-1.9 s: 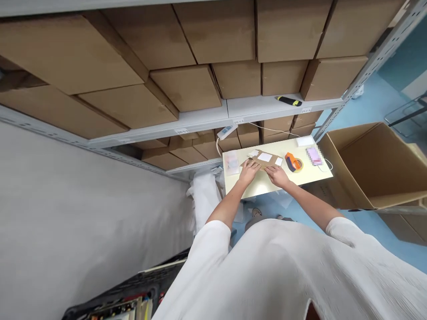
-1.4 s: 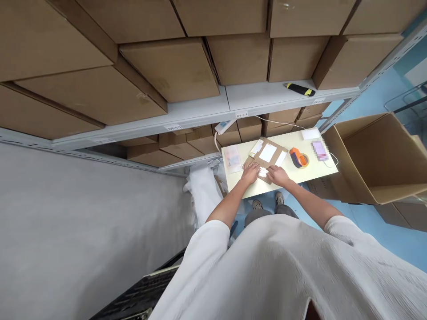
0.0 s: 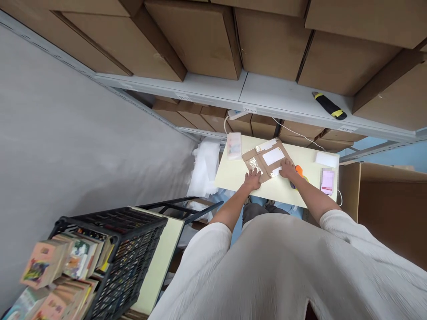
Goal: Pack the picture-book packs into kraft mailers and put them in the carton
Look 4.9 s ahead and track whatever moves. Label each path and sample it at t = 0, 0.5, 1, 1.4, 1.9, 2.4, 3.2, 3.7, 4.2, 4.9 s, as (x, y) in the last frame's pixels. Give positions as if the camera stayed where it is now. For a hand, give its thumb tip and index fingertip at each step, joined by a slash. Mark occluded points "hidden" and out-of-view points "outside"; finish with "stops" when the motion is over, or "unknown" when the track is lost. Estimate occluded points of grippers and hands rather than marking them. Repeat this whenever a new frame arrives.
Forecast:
left hand: (259, 183)/(261, 171) (259, 183)/(262, 169) (252, 184)/(256, 171) (253, 188)/(256, 175) (253, 182)/(256, 170) (251, 176)/(253, 165) (250, 169)/(250, 163) (247, 159)/(246, 153) (248, 147)/(247, 145) (248, 150)/(252, 145)
right hand: (280, 171)/(281, 161) (279, 171)/(282, 163) (272, 175)/(276, 166) (272, 178)/(277, 166) (271, 180)/(278, 170) (269, 182)/(273, 179) (272, 171)/(280, 168) (281, 167)/(291, 163) (287, 165)/(291, 158) (292, 163)/(286, 161)

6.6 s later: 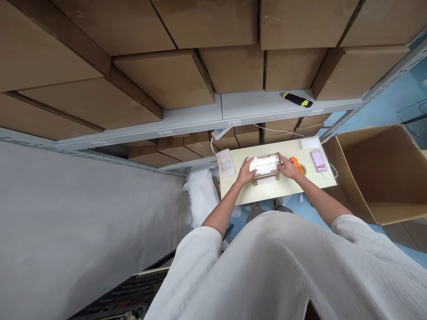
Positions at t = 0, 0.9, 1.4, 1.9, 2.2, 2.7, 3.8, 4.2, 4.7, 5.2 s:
orange and blue tape dispenser: (297, 165) (295, 164) (295, 166) (296, 161) (281, 152) (271, 158) (278, 159) (278, 159) (281, 159) (282, 158)
left hand: (257, 169)/(253, 158) (263, 174)/(264, 167) (262, 175)/(264, 168) (264, 173)/(265, 168) (262, 173)/(265, 168) (260, 174)/(264, 169) (267, 161)/(267, 156) (269, 161)/(267, 155) (269, 161)/(268, 152) (272, 160)/(271, 151)
right hand: (277, 165)/(277, 153) (290, 169)/(291, 165) (289, 172)/(291, 171) (300, 162)/(298, 162) (289, 151)/(285, 153) (274, 163)/(275, 158) (282, 167)/(284, 160) stops

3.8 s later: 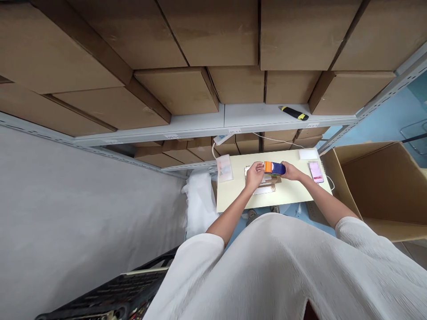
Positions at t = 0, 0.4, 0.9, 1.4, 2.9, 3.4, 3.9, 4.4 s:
orange and blue tape dispenser: (274, 168) (274, 168) (277, 168) (278, 167) (270, 168) (261, 171) stops
left hand: (263, 169)/(263, 164) (265, 169)/(263, 163) (265, 169)/(265, 160) (268, 168)/(268, 159) (242, 170)/(234, 167) (240, 176)/(233, 174) (245, 176)/(241, 173) (246, 175)/(240, 170)
right hand: (278, 176)/(280, 169) (277, 176)/(280, 169) (278, 177)/(281, 170) (279, 177)/(282, 169) (276, 177)/(277, 169) (272, 175)/(271, 170) stops

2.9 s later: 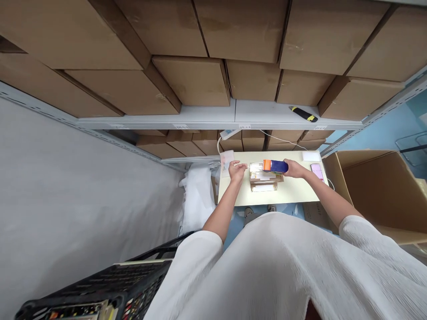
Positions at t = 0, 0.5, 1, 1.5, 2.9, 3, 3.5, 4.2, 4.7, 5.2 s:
orange and blue tape dispenser: (276, 166) (266, 168) (263, 168) (264, 168) (275, 167) (282, 167) (304, 168) (289, 168) (289, 172) (300, 166)
left hand: (248, 166)/(240, 162) (244, 172)/(237, 170) (249, 172)/(245, 169) (249, 172)/(244, 167) (259, 179)/(258, 165) stops
right hand: (281, 175)/(282, 168) (277, 174)/(276, 168) (275, 173)/(274, 167) (276, 173)/(275, 167) (283, 176)/(281, 168) (291, 174)/(288, 168) (313, 174)/(309, 170) (295, 174)/(291, 168) (291, 179)/(291, 172) (296, 172)/(303, 171)

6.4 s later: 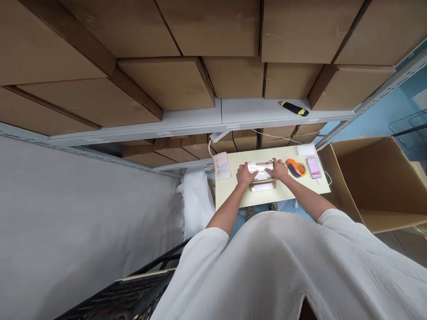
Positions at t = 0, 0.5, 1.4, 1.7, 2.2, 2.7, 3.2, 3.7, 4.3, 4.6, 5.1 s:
small kraft box with white labels: (262, 173) (261, 165) (260, 168) (260, 163) (260, 165) stops
left hand: (258, 170)/(248, 162) (248, 163)/(247, 155) (252, 172)/(244, 163) (251, 166)/(240, 157) (244, 170)/(239, 165) (253, 174)/(262, 169) (252, 180)/(261, 173) (243, 179)/(245, 171) (222, 170)/(222, 167) (223, 170)/(216, 169) (223, 171)/(217, 168)
right hand: (266, 169)/(272, 161) (274, 161)/(275, 155) (271, 167)/(274, 166) (272, 163)/(276, 161) (279, 163)/(279, 160) (269, 167)/(265, 161) (268, 178)/(263, 157) stops

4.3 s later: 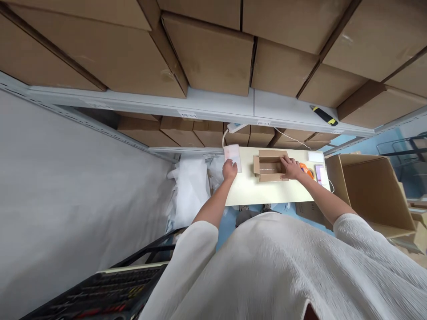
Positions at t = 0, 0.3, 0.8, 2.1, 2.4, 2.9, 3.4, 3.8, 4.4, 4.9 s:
pink wrapped picture-book pack: (233, 157) (233, 158) (234, 157) (276, 164) (273, 167) (273, 167) (273, 167) hidden hidden hidden
left hand: (234, 164)/(234, 160) (233, 163)/(226, 161) (233, 165)/(227, 160) (265, 164)/(268, 161) (266, 164)/(268, 160) (256, 165)/(254, 156) (265, 181)/(265, 163) (263, 167)/(260, 153) (263, 168)/(265, 154) (264, 172)/(267, 162)
right hand: (280, 177)/(279, 157) (280, 177)/(280, 157) (280, 178)/(279, 157) (281, 175)/(287, 156) (283, 175)/(287, 157) (292, 166)/(295, 155) (290, 164)/(286, 160) (289, 162)/(287, 156) (287, 163)/(283, 155) (292, 170)/(291, 163)

